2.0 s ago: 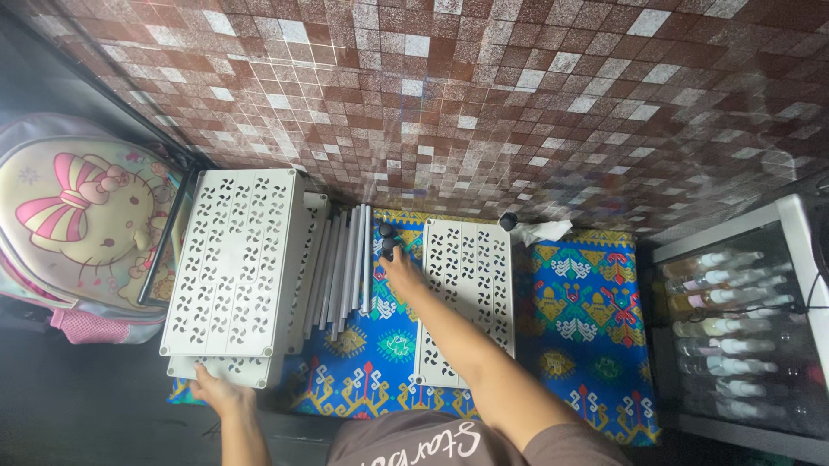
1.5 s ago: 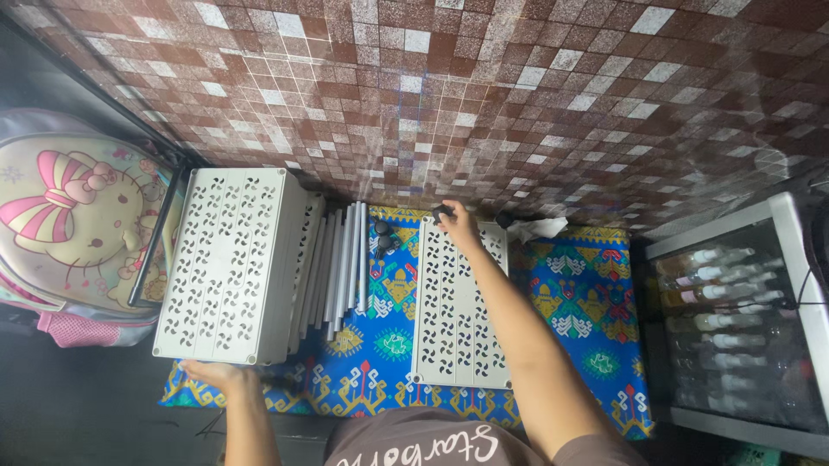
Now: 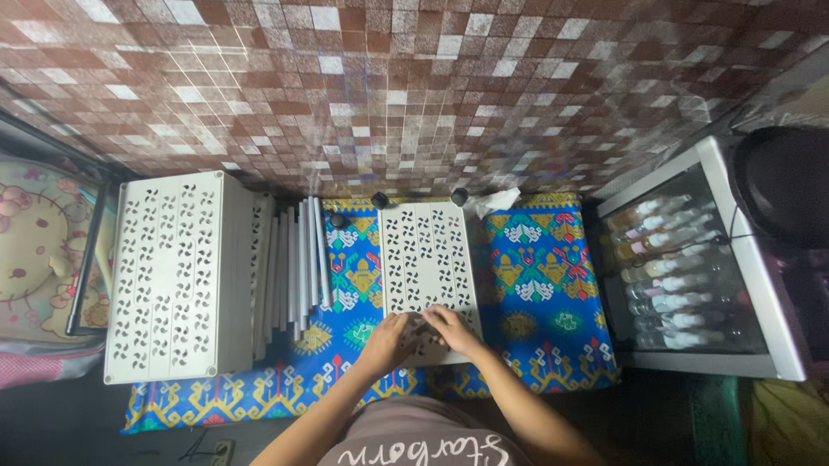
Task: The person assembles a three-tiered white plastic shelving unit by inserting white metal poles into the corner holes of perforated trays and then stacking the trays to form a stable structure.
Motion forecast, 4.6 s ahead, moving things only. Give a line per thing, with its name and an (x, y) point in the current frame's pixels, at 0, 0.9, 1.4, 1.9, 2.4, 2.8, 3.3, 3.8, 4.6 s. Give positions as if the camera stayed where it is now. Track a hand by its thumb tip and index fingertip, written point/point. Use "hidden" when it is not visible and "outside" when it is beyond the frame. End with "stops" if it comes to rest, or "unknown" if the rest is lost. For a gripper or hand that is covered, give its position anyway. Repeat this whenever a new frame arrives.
black caster wheel: (421, 324) (482, 354) (472, 355) stops
black caster wheel: (338, 220) (338, 220) (338, 220) (345, 228) (398, 328) (376, 355) (372, 363) (370, 359) (372, 354)
left hand: (417, 343)/(412, 315) (412, 371)/(412, 331) (361, 265)/(352, 239) (359, 242)/(355, 226) (404, 359)/(391, 328) (375, 373)/(376, 347) stops
right hand: (430, 314)/(427, 316) (475, 359)/(479, 350) (465, 365)/(469, 354) (469, 370)/(465, 347) (398, 336)/(401, 324) (383, 362)/(387, 355) (368, 369)/(377, 357) (367, 368)/(374, 358) (374, 376)/(381, 362)

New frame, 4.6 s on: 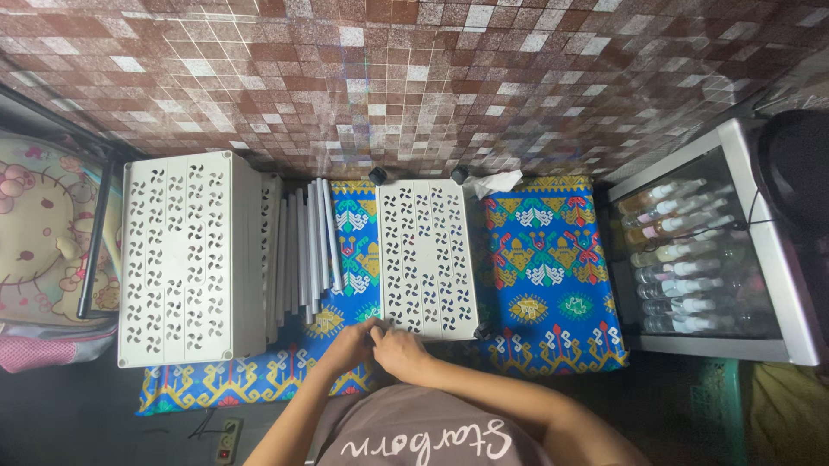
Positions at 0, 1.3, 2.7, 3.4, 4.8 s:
white perforated plastic tray: (426, 259) (408, 271) (457, 277) (428, 297) (438, 292)
crumpled white plastic wrapper: (496, 184) (496, 184) (496, 184) (453, 220) (445, 185)
left hand: (376, 349)/(383, 327) (358, 287)/(354, 254) (425, 240)/(439, 221) (412, 231)/(405, 219) (352, 256)/(341, 255)
right hand: (377, 351)/(384, 337) (514, 287)/(499, 276) (553, 254)/(530, 256) (463, 212)/(466, 193) (370, 247)/(350, 234)

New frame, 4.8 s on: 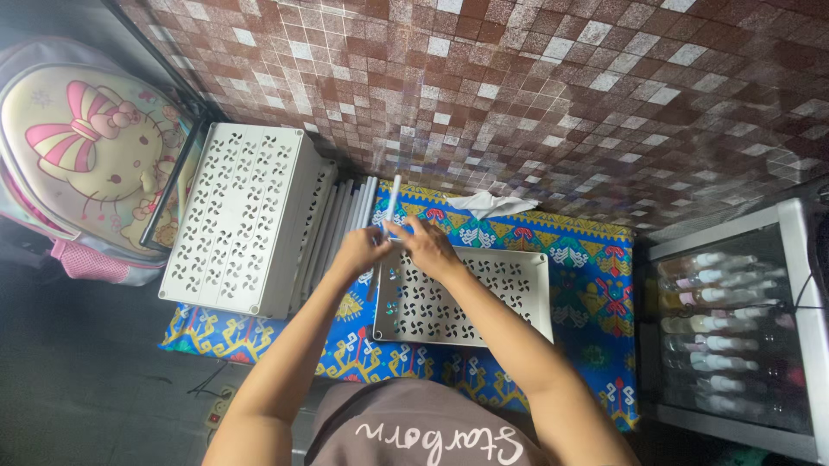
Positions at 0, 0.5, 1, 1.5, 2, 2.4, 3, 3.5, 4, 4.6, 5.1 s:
white perforated plastic tray: (462, 298) (465, 287) (459, 262) (463, 258) (463, 258) (463, 258) (463, 258) (463, 258) (463, 258) (463, 266) (463, 266)
white metal pole: (389, 220) (417, 215) (383, 179) (396, 174) stops
white metal pole: hidden hidden hidden (373, 209) (373, 222) (592, 236) (592, 219) (575, 210) (582, 214) stops
white metal pole: hidden hidden hidden hidden hidden (364, 208) (367, 210) (364, 208) (404, 252) (400, 272) (365, 287)
left hand: (390, 244)/(379, 242) (380, 280)/(378, 268) (374, 252)/(373, 245) (370, 245)/(359, 242) (374, 277)/(367, 273) (376, 250)/(367, 239) (369, 245)/(347, 236) (359, 243)/(349, 237) (377, 283)/(377, 272) (376, 303)/(375, 290) (371, 298)/(370, 295)
right hand: (409, 239)/(393, 223) (402, 223)/(405, 224) (374, 191)/(386, 196) (404, 244)/(426, 219) (400, 273)/(401, 265) (544, 232)/(542, 235) (565, 218)/(569, 222) (551, 212)/(560, 217) (426, 278)/(433, 254) (380, 281)/(389, 281) (362, 297)/(367, 288)

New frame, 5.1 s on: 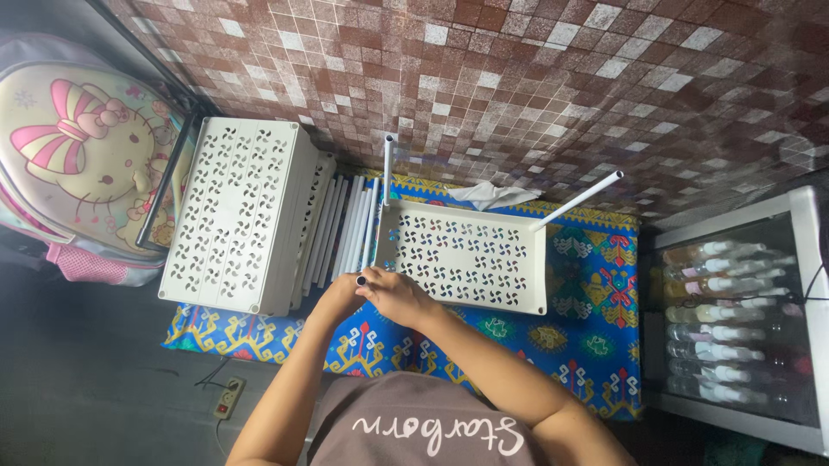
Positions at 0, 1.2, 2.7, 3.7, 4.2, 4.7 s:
white perforated plastic tray: (462, 256) (462, 256) (483, 273) stops
white metal pole: (364, 281) (354, 286) (386, 284) (385, 268) (385, 267) (370, 243)
white metal pole: hidden hidden (317, 222) (614, 315) (599, 308) (577, 288)
left hand: (371, 290)/(369, 287) (370, 291)/(368, 294) (337, 274)/(338, 273) (392, 258)/(393, 269) (391, 260)/(392, 271) (383, 248)/(361, 238)
right hand: (360, 291)/(366, 282) (378, 300)/(375, 294) (429, 328)/(425, 324) (627, 306)/(603, 319) (592, 296)/(580, 312) (568, 275)/(566, 296)

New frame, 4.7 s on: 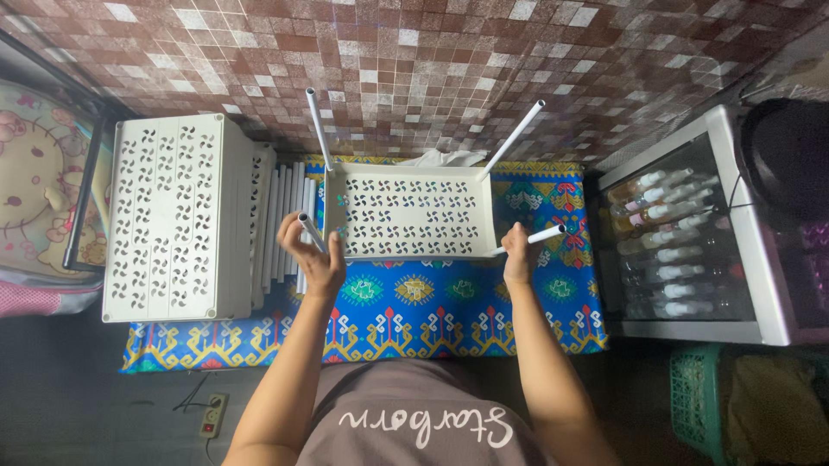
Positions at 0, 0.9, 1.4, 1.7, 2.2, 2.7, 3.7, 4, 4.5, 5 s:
white perforated plastic tray: (409, 214) (396, 218) (396, 215) (394, 217) (396, 217) (408, 221) (564, 235) stops
white perforated plastic tray: (163, 217) (163, 217) (163, 217) (163, 217) (163, 217) (163, 217) (166, 234) (170, 229) (173, 230) (303, 220)
white metal pole: (313, 234) (576, 310) stops
white metal pole: (530, 241) (525, 254) (507, 209) (543, 255) (509, 247) (521, 262) (679, 297) stops
left hand: (330, 238)/(305, 231) (463, 261)/(463, 262) (465, 259)/(464, 258) (464, 261)/(460, 262) (465, 264)/(459, 262) (443, 278)/(454, 263) (115, 298)/(93, 323) (110, 309)/(118, 316) (129, 315)/(117, 324) (364, 324)/(366, 318)
right hand: (520, 230)/(521, 250) (532, 243)/(531, 261) (522, 213)/(511, 218) (504, 254)/(501, 253) (479, 258)/(480, 257) (477, 279)/(481, 274) (523, 281)/(532, 276) (513, 268)/(535, 256) (360, 275)/(361, 254) (355, 270)/(365, 218)

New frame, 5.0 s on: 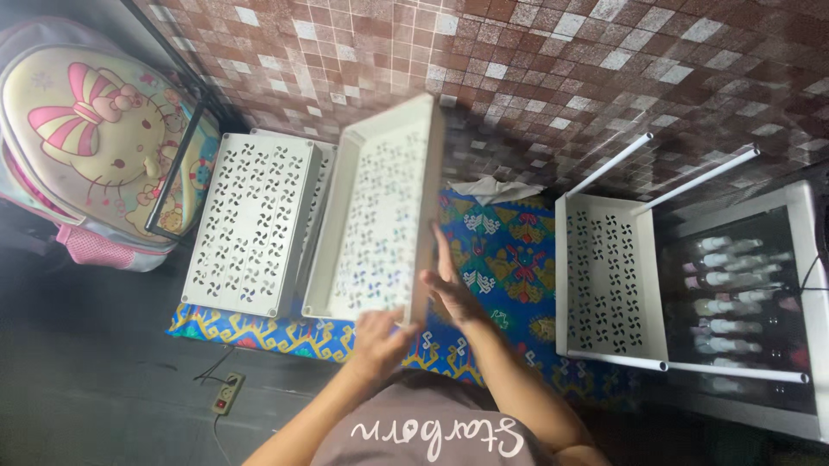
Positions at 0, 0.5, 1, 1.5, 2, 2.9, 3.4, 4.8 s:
white perforated plastic tray: (373, 217) (484, 291) (452, 255) stops
white metal pole: (361, 233) (366, 228) (370, 232) (461, 208) (447, 145) (480, 160) (440, 145) (430, 140)
white metal pole: hidden hidden hidden (357, 225) (357, 225) (357, 225) (357, 225) (551, 207)
white metal pole: hidden hidden hidden hidden hidden (351, 214) (351, 214) (368, 202)
left hand: (414, 329)/(419, 324) (380, 264)/(368, 256) (370, 261)/(363, 259) (419, 265)/(403, 255) (369, 249)/(357, 238) (408, 253)/(403, 234) (406, 256)/(402, 236) (384, 236)/(372, 224)
right hand: (418, 275)/(433, 227) (529, 341)/(533, 305) (492, 290)/(504, 268) (450, 210)/(450, 212) (437, 144)/(441, 145) (461, 163)/(459, 163) (428, 163)/(431, 165) (527, 205)/(526, 206)

